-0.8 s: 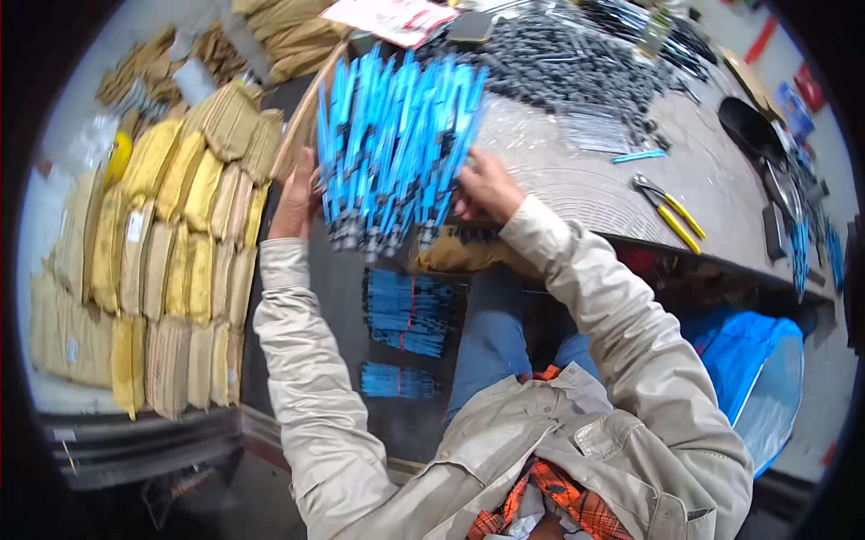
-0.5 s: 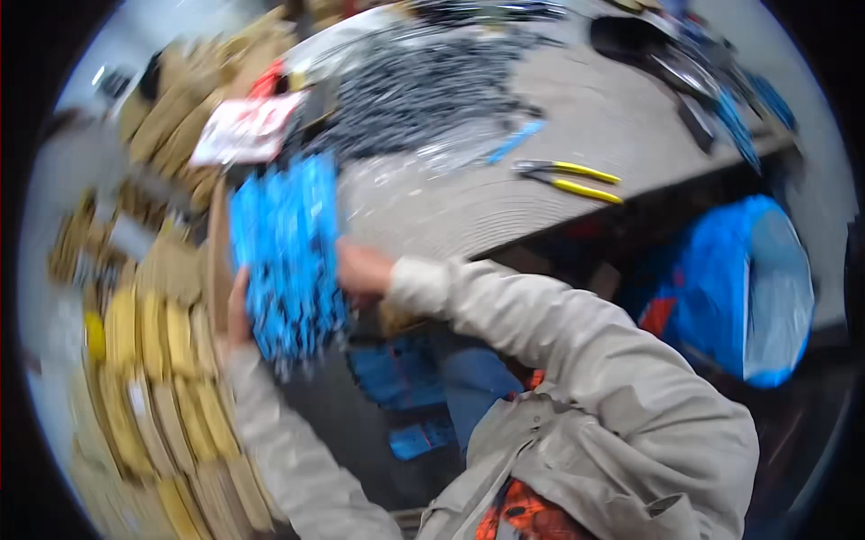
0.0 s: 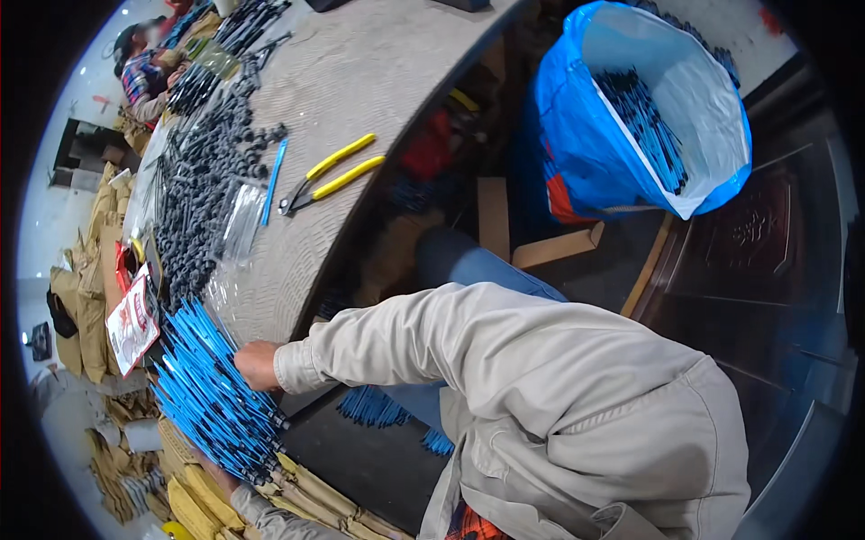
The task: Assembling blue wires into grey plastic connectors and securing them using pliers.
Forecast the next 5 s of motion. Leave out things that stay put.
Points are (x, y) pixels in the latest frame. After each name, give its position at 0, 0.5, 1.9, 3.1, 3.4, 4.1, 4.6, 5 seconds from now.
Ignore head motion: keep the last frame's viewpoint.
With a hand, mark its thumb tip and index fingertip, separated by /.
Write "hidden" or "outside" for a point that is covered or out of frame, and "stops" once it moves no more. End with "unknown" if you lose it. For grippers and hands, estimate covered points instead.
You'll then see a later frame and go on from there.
bundle of blue wires with grey connectors: (216, 391) (206, 375) stops
left hand: (196, 445)/(191, 427) (176, 415)/(156, 397) (327, 241)/(315, 179) unknown
right hand: (248, 378)/(254, 377) (406, 240)/(400, 240) (372, 172)/(372, 156) (447, 136)/(434, 146) (386, 236)/(396, 240) (395, 163)/(371, 164) (408, 113)/(362, 119) (408, 111)/(360, 122)

